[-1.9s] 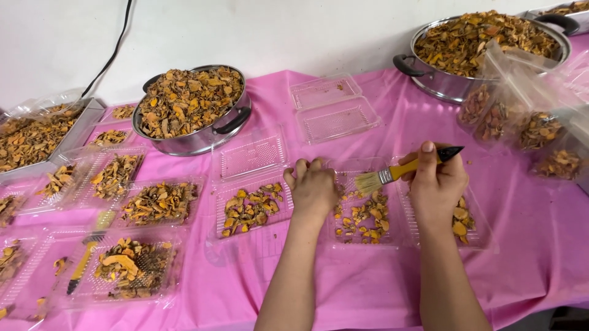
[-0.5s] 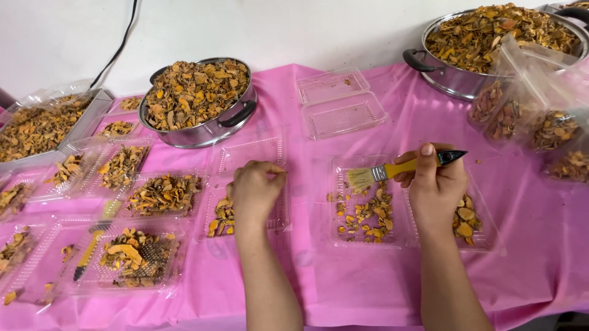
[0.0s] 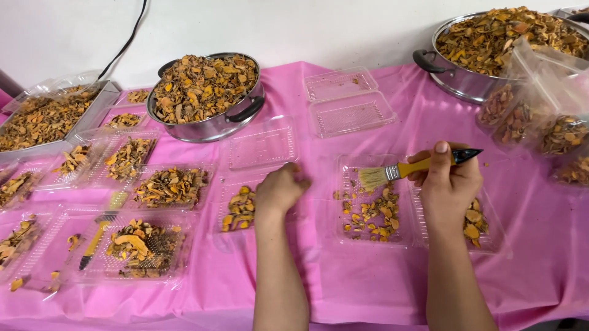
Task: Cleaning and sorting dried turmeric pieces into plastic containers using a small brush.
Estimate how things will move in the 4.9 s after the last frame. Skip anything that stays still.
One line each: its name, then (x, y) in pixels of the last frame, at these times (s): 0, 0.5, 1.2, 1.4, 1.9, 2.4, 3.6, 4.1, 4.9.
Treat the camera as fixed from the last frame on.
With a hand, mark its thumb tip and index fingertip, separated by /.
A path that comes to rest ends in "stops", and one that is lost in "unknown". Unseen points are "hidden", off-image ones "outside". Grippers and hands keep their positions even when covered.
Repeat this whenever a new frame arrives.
small brush with yellow and black handle: (419, 166) (425, 165) (427, 165) (425, 164) (416, 160) (428, 165) (433, 164) (438, 164) (443, 166)
small dried turmeric piece: hidden hidden hidden (360, 181) (353, 155) (358, 159) hidden hidden hidden
left hand: (312, 181)/(301, 170) (344, 217)/(350, 210) (341, 210)/(347, 214) (363, 187)/(361, 190) (358, 156)/(358, 149) (357, 160)/(357, 154) (369, 193)/(358, 192) (395, 217)/(396, 212) (373, 184)/(373, 181)
right hand: (445, 141)/(432, 151) (452, 141)/(443, 152) (454, 139)/(444, 151) (453, 141)/(445, 150) (452, 145)/(439, 150) (463, 140)/(448, 154) (468, 139)/(454, 155) (473, 139)/(458, 155) (470, 151)/(464, 156)

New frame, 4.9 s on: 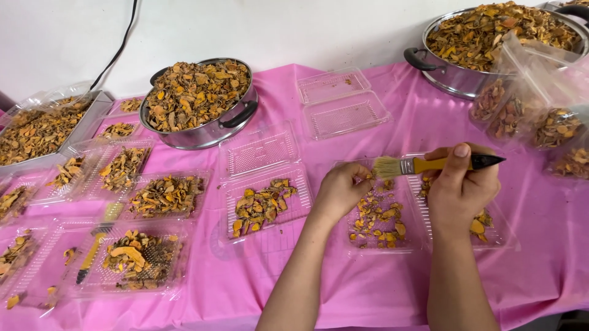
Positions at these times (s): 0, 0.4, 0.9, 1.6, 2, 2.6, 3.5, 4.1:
small brush with yellow and black handle: (436, 165) (418, 164) (426, 170) (411, 172) (416, 167) (428, 162) (429, 169) (424, 166)
small dried turmeric piece: (371, 176) (362, 165) (364, 168) (345, 160) hidden hidden hidden hidden
left hand: (369, 184)/(369, 182) (366, 167)/(366, 160) (361, 165)/(357, 153) (339, 151)/(333, 140) (275, 170)/(281, 164) (375, 215)/(383, 213) (356, 160)/(366, 163) (282, 163)/(280, 168)
right hand: (462, 148)/(456, 153) (443, 145)/(436, 155) (449, 147)/(438, 158) (427, 143)/(418, 158) (429, 141)/(425, 152) (446, 140)/(443, 150) (464, 149)/(449, 153) (450, 140)/(434, 151)

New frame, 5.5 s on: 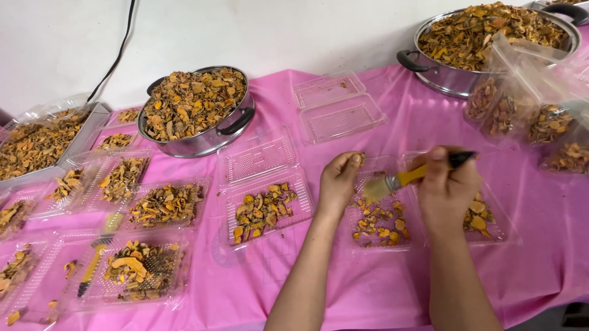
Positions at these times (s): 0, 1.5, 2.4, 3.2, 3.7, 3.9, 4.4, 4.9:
small brush with yellow and black handle: (419, 173) (436, 168) (425, 168) (406, 178) (423, 172) (434, 172) (435, 172) (416, 178)
small dried turmeric piece: hidden hidden (363, 171) (334, 149) hidden hidden hidden hidden
left hand: (357, 159)/(363, 153) (368, 205)/(369, 205) (363, 174)/(370, 167) (333, 155)/(337, 148) (277, 187)/(285, 183) (346, 197)/(347, 202) (392, 234)/(391, 224) (368, 174)/(370, 167)
right hand: (440, 152)/(424, 161) (469, 147)/(453, 159) (448, 155)/(432, 162) (420, 152)/(413, 164) (441, 148)/(431, 158) (458, 152)/(448, 161) (460, 153)/(452, 158) (440, 154)/(432, 162)

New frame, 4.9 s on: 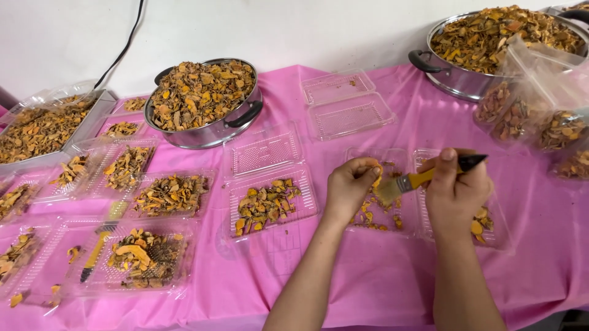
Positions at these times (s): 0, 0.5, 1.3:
small brush with yellow and black handle: (429, 176) (450, 166) (435, 162)
small dried turmeric piece: (377, 175) (377, 166) (363, 164)
left hand: (377, 170)/(380, 164) (374, 172)/(376, 159) (365, 165)/(368, 154)
right hand: (455, 151)/(446, 159) (478, 151)/(468, 156) (466, 147)/(454, 154)

